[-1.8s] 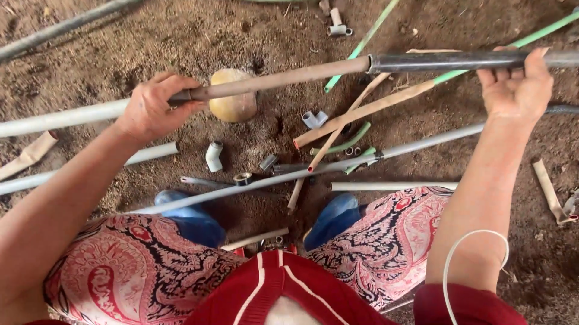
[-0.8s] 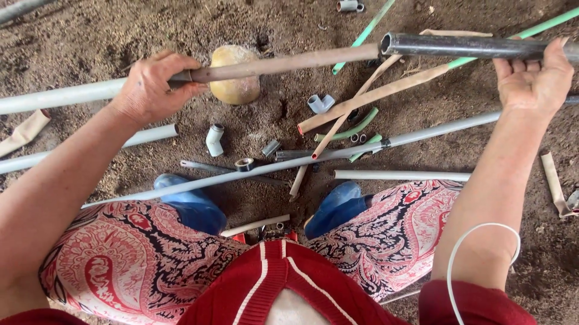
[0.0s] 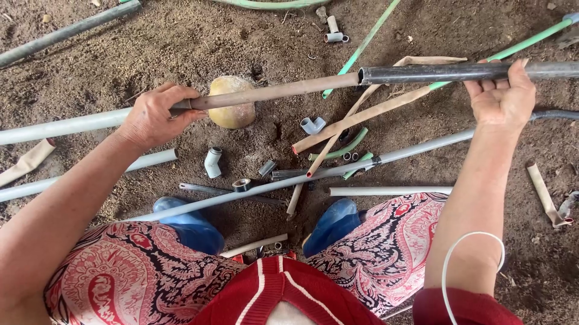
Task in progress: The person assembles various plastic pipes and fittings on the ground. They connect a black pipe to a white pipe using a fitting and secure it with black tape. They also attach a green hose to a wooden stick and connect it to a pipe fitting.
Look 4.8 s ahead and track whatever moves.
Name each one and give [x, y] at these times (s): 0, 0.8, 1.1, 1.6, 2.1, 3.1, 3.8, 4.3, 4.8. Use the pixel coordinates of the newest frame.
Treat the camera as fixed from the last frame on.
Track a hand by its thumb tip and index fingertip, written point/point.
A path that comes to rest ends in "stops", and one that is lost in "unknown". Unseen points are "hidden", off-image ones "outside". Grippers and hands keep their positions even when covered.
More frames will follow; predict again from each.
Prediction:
long white pipe with tan hose end: [109, 119] [109, 121] [104, 122] [64, 130] [48, 136] [59, 132] [67, 131] [65, 131] [50, 138]
black pipe: [479, 71] [478, 73] [456, 68] [344, 90] [335, 97] [328, 93] [322, 88] [318, 91] [311, 105]
left hand: [201, 109]/[200, 96] [201, 113]/[199, 95] [202, 112]/[201, 98] [213, 126]/[205, 100] [214, 133]/[204, 106] [217, 125]/[209, 105] [214, 124]/[204, 105] [215, 124]/[206, 106] [217, 129]/[212, 116]
right hand: [525, 64]/[516, 61] [520, 63]/[514, 60] [491, 52]/[485, 51] [364, 76]/[362, 79] [354, 88]/[357, 87] [342, 87]/[347, 100] [305, 122]/[307, 119] [274, 126]/[276, 112] [219, 129]/[217, 116]

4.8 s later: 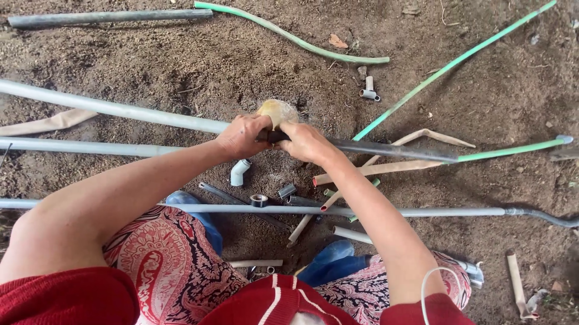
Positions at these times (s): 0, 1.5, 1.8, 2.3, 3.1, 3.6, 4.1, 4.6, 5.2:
long white pipe with tan hose end: [127, 111] [131, 108] [141, 104] [149, 105] [140, 114] [129, 115] [125, 110] [128, 104] [140, 109]
black pipe: [364, 147] [354, 151] [353, 155] [355, 156] [344, 166] [338, 178] [337, 177] [337, 174] [344, 178]
roll of black tape: [259, 200] [259, 200] [259, 200] [259, 200] [264, 194] [265, 179] [266, 160] [266, 132] [301, 136]
left hand: [269, 144]/[268, 132] [260, 142]/[258, 125] [251, 133]/[253, 116] [240, 157]/[235, 157] [269, 200]/[254, 186] [273, 201]/[261, 187] [269, 205]/[260, 196] [261, 140]/[254, 140] [294, 137]/[293, 132]
right hand: [282, 146]/[280, 134] [269, 136]/[267, 136] [261, 136]/[265, 138] [265, 138]/[265, 139] [264, 153]/[268, 147] [267, 160]/[264, 154] [266, 159]/[266, 148] [272, 159]/[275, 144] [302, 148]/[298, 143]

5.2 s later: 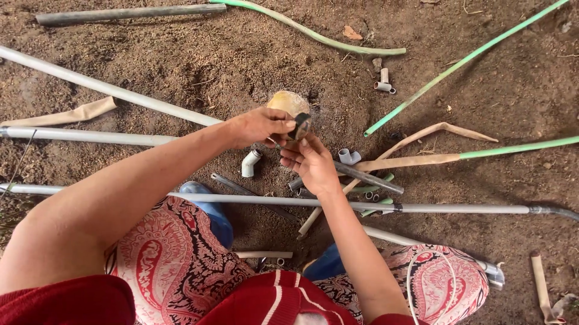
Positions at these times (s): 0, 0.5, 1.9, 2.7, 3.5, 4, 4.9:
long white pipe with tan hose end: [136, 98] [136, 98] [136, 98] [136, 98] [136, 98] [130, 97] [100, 93]
black pipe: [342, 168] [342, 168] [342, 168] [342, 168] [342, 168] [339, 167] [340, 180]
roll of black tape: [299, 126] [303, 139] [290, 141] [293, 151] [285, 147] [265, 129] [252, 171]
left hand: [292, 127]/[293, 123] [298, 149]/[296, 141] [298, 157]/[299, 135] [299, 182]/[298, 142] [291, 158]/[284, 152] [265, 135]/[265, 132] [260, 160]/[255, 159]
right hand: [301, 138]/[298, 134] [306, 143]/[311, 126] [299, 145]/[298, 145] [299, 144]/[299, 144] [292, 139]/[291, 140] [290, 147]/[293, 141] [270, 152]/[267, 138]

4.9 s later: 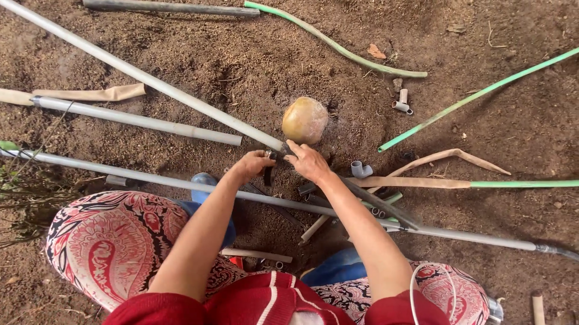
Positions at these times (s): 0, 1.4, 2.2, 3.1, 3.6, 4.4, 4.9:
long white pipe with tan hose end: [143, 78] [154, 87] [151, 86] [154, 85] [146, 86] [153, 87] [157, 86]
black pipe: [353, 189] [336, 194] [355, 193] [351, 190] [356, 189] [349, 191] [349, 195]
left hand: [277, 161]/[271, 160] [285, 159]/[284, 153] [283, 160]/[282, 154] [280, 160]/[274, 153] [266, 135]/[257, 145] [272, 142]/[268, 150] [273, 145]/[268, 153]
right hand: [287, 155]/[286, 141] [283, 160]/[288, 145] [284, 157]/[288, 142] [285, 156]/[286, 143] [283, 159]/[285, 146] [282, 162]/[284, 151] [282, 162]/[284, 153]

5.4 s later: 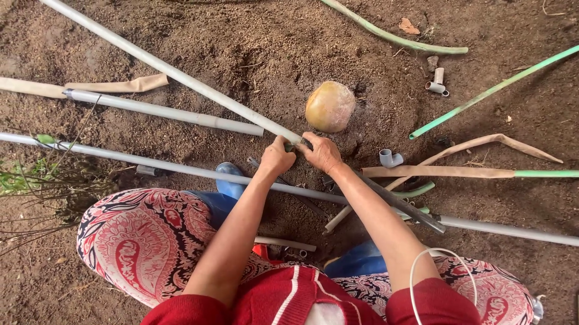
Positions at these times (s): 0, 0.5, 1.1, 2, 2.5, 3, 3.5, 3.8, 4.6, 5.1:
long white pipe with tan hose end: [172, 72] [164, 72] [172, 71] [167, 73] [177, 79] [184, 78] [176, 75] [182, 72] [177, 78] [181, 75]
black pipe: [372, 186] [370, 181] [367, 181] [369, 182] [366, 180] [367, 178] [367, 180] [367, 181] [367, 179] [365, 175]
roll of black tape: [289, 147] [291, 142] [295, 131] [302, 133] [302, 130] [302, 127] [304, 127] [301, 125] [296, 149] [291, 159]
left hand: [290, 153]/[288, 145] [294, 148]/[291, 138] [297, 136]/[292, 128] [304, 136]/[295, 132] [304, 129]/[292, 125] [301, 125]/[290, 123] [305, 120]/[295, 113] [283, 133]/[278, 140] [302, 150]/[300, 146] [302, 160]/[295, 160]
right hand: [297, 146]/[300, 137] [299, 144]/[300, 137] [309, 145]/[304, 141] [308, 159]/[309, 146] [308, 158]/[309, 140] [307, 156]/[304, 139] [309, 157]/[303, 139] [312, 154]/[305, 134] [307, 154]/[303, 132] [306, 153]/[302, 132]

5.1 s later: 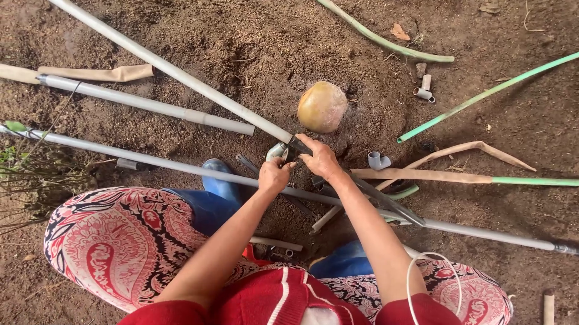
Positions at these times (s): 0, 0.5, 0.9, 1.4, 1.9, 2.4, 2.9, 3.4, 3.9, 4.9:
long white pipe with tan hose end: [172, 71] [179, 74] [181, 74] [182, 74] [180, 72] [173, 85] [176, 84] [179, 80] [187, 76] [165, 58]
black pipe: [358, 182] [358, 175] [357, 173] [358, 172] [358, 174] [360, 188] [353, 199] [343, 191] [346, 184] [347, 200]
roll of black tape: [283, 162] [285, 164] [286, 164] [286, 164] [287, 165] [294, 145] [305, 149] [316, 136] [317, 135] [405, 127]
left hand: [295, 164]/[288, 163] [295, 168]/[288, 167] [296, 170]/[289, 169] [299, 170]/[294, 169] [294, 168]/[290, 170] [299, 156]/[297, 155] [300, 163]/[302, 162] [311, 162]/[303, 157] [316, 147]/[300, 144] [350, 134]/[343, 128]
right hand: [299, 158]/[296, 136] [300, 156]/[296, 135] [301, 156]/[297, 135] [303, 155]/[298, 135] [304, 158]/[303, 139] [301, 175]/[299, 154] [301, 150]/[300, 141] [320, 137]/[313, 128] [318, 137]/[312, 124] [409, 133]/[410, 114]

